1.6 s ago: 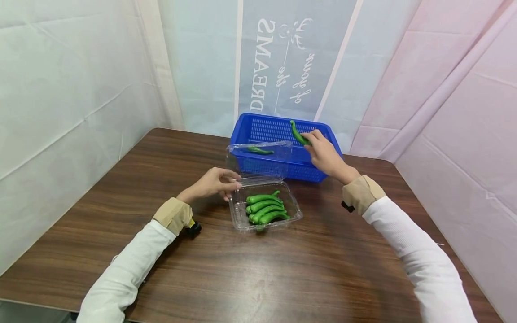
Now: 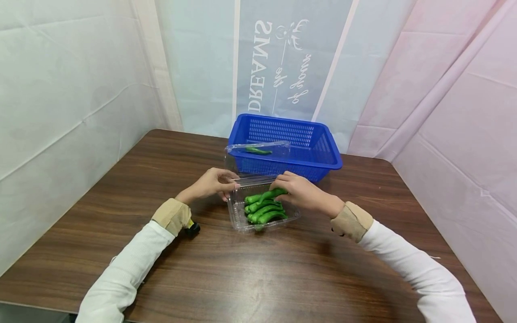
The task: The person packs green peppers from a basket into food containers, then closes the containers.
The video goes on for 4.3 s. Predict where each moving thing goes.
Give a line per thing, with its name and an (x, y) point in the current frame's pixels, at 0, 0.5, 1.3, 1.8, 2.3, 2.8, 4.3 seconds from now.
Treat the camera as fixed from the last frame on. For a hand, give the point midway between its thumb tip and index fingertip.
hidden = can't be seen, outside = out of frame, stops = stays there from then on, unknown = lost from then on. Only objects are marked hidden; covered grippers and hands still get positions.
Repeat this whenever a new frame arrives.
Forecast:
right hand: (276, 198) (271, 200) (270, 200) (275, 185) (292, 156) (303, 134) (264, 155)

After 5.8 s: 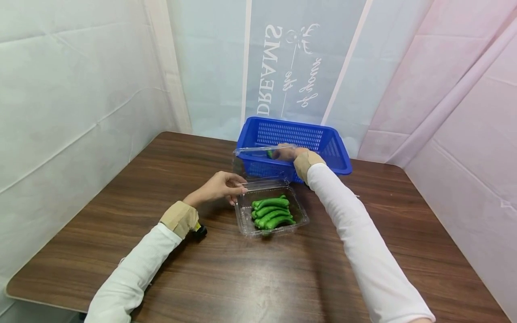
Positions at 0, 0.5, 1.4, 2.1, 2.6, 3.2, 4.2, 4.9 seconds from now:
green pepper: hidden (279, 153) (285, 140) (301, 124) (289, 174) (278, 216) (310, 207) (310, 207)
clear plastic clamshell container: (270, 199) (270, 200) (270, 200) (270, 199) (270, 199) (270, 199) (275, 198) (283, 195)
left hand: (248, 189) (248, 189) (249, 190) (249, 189) (249, 188) (249, 189) (254, 187) (262, 179)

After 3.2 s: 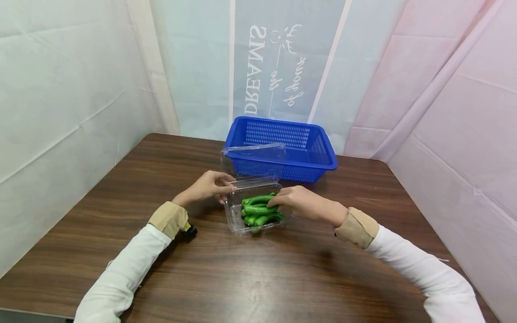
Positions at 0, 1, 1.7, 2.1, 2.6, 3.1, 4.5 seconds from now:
green pepper: (260, 210) (284, 198) stops
clear plastic clamshell container: (258, 196) (262, 195) (270, 191) (271, 191) (273, 192) (274, 192) (278, 189)
left hand: (237, 188) (242, 186) (249, 177) (246, 173) (248, 176) (249, 183) (252, 191)
right hand: (277, 209) (286, 151) (304, 161) (307, 180) (306, 205) (305, 211) (308, 206)

